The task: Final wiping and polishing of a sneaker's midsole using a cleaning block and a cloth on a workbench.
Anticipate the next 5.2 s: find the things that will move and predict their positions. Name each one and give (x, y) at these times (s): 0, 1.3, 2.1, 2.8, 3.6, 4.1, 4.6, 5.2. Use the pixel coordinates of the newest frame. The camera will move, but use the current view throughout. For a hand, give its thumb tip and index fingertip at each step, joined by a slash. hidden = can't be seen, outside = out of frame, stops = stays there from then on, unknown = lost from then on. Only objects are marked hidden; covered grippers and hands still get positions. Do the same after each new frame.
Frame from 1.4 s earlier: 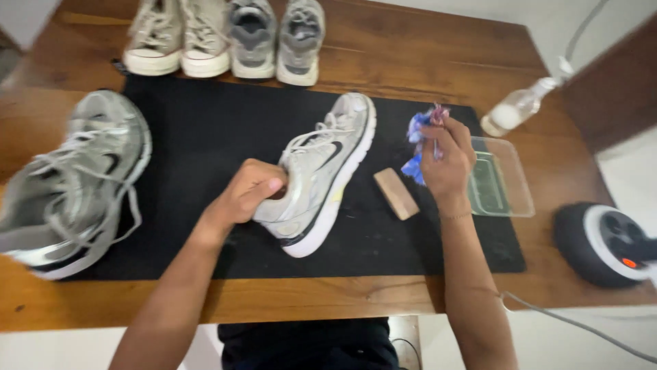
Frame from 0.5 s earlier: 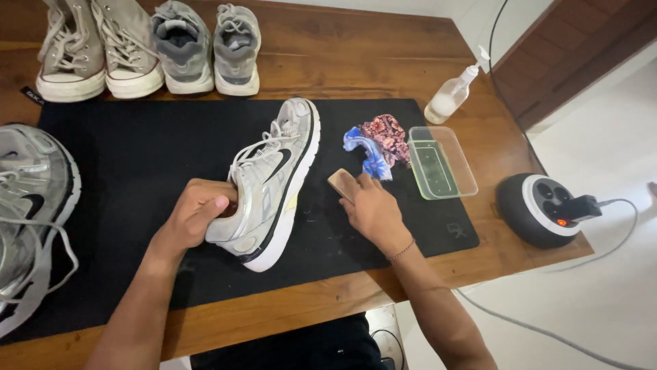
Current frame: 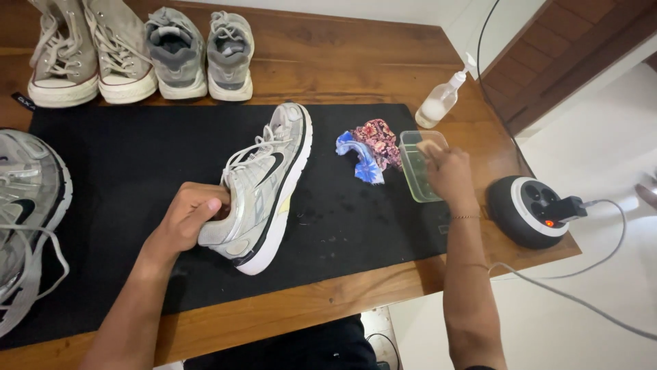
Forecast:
grey Nike sneaker with black swoosh: (261, 187) (257, 184) (259, 178) (254, 182) (255, 180) (259, 173) (260, 175) (260, 179)
wooden cleaning brush block: (431, 152) (327, 179) (244, 256) (275, 222) (251, 248) (243, 254) (250, 239) (256, 232)
left hand: (217, 195)/(230, 221) (218, 191)/(209, 218) (215, 187)/(217, 220) (214, 189)/(206, 219) (218, 190)/(209, 222) (218, 188)/(217, 222) (215, 189)/(215, 216) (218, 188)/(221, 220)
right hand: (425, 163)/(426, 147) (337, 198)/(327, 179) (270, 254)/(244, 255) (287, 233)/(265, 230) (251, 258)/(257, 251) (260, 261)/(235, 265) (245, 256)/(241, 240) (266, 250)/(246, 244)

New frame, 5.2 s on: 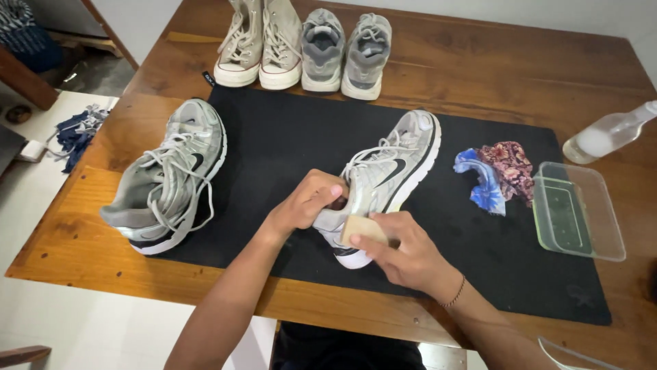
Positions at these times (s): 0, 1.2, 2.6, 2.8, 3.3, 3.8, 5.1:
wooden cleaning brush block: (366, 232) (378, 219) (390, 221) (372, 232) (387, 220) (361, 248) (390, 219)
right hand: (370, 251)/(354, 241) (378, 239)/(367, 226) (406, 254)/(378, 233) (386, 251)/(362, 249) (403, 256)/(373, 236) (376, 265)/(345, 266) (397, 237)/(376, 233)

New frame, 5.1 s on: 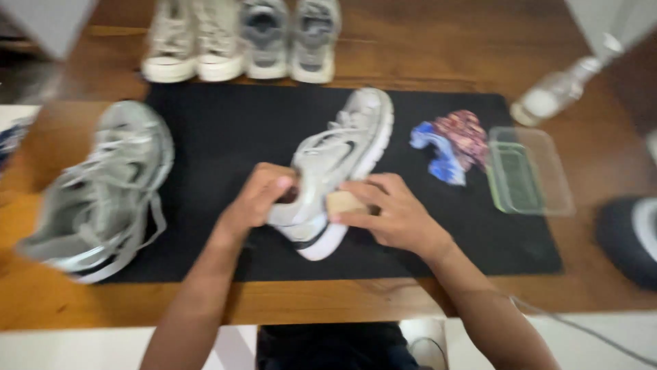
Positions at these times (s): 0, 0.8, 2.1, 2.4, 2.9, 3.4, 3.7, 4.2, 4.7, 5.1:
wooden cleaning brush block: (349, 205) (418, 153) (475, 125) (328, 240) (354, 196) (338, 214) (345, 198) (312, 239) (319, 222) (328, 212)
right hand: (358, 221)/(337, 220) (408, 160)/(396, 151) (482, 146)/(478, 123) (336, 255)/(319, 249) (358, 212)/(342, 199) (327, 231)/(332, 217) (335, 223)/(331, 205) (329, 254)/(302, 253) (330, 233)/(306, 231) (340, 235)/(320, 222)

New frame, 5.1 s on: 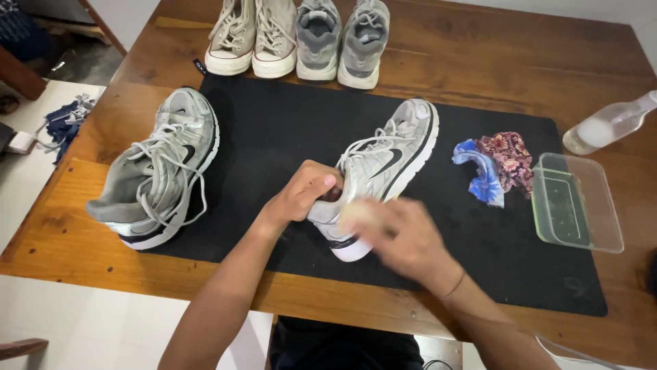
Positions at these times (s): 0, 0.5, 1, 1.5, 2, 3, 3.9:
wooden cleaning brush block: (362, 217) (384, 203) (362, 235) (393, 202) (394, 206) (370, 243) (409, 190)
right hand: (372, 241)/(353, 226) (382, 222)/(374, 210) (364, 249)/(348, 243) (393, 220)/(383, 210) (389, 223)/(388, 208) (367, 266)/(367, 231) (401, 203)/(404, 190)

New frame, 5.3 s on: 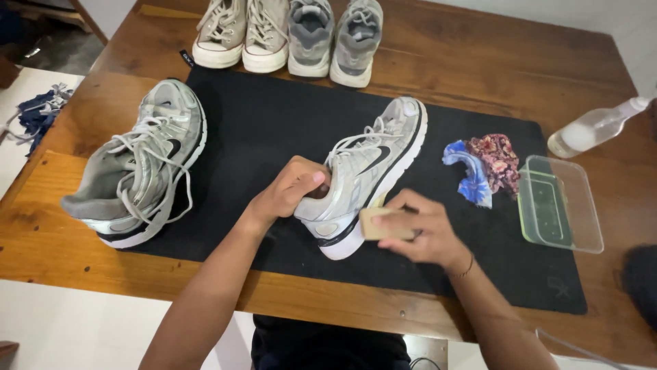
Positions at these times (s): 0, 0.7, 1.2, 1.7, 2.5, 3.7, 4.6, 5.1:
wooden cleaning brush block: (384, 224) (392, 213) (414, 183) (399, 207) (551, 191) (386, 204) (405, 191) (401, 208)
left hand: (328, 168)/(311, 200) (328, 168)/(312, 199) (326, 166)/(308, 199) (318, 173)/(312, 202) (324, 178)/(329, 209) (323, 169)/(316, 201) (330, 200)/(324, 205) (334, 216)/(324, 204)
right hand: (376, 239)/(376, 222) (385, 228)/(385, 212) (401, 194)/(407, 178) (390, 221)/(389, 202) (540, 190)/(546, 183) (381, 221)/(378, 202) (395, 204)/(394, 189) (394, 224)/(388, 204)

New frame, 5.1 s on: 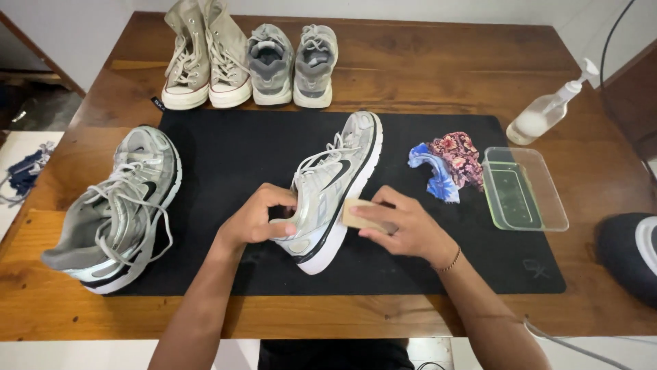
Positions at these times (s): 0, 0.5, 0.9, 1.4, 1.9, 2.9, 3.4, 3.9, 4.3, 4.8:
grey Nike sneaker with black swoosh: (328, 191) (328, 199) (314, 204) (317, 204) (314, 204) (300, 218) stops
wooden cleaning brush block: (364, 215) (397, 180) (369, 195) (390, 175) (372, 192) (387, 178) (365, 208) (378, 183) (371, 196) (380, 183)
left hand: (302, 232)/(294, 222) (299, 235)/(283, 232) (276, 235)/(284, 224) (276, 243)/(289, 222) (275, 237)/(285, 224) (258, 247)/(274, 233) (266, 250)/(279, 239) (265, 251)/(276, 242) (262, 249)/(271, 242) (265, 247)/(276, 240)
right hand: (361, 231)/(352, 213) (392, 191)/(389, 169) (363, 207)/(363, 190) (383, 189)/(379, 171) (366, 209)/(363, 195) (383, 196)/(380, 181) (360, 223)/(354, 205) (373, 198)/(371, 179) (367, 213)/(363, 195) (374, 199)/(372, 177)

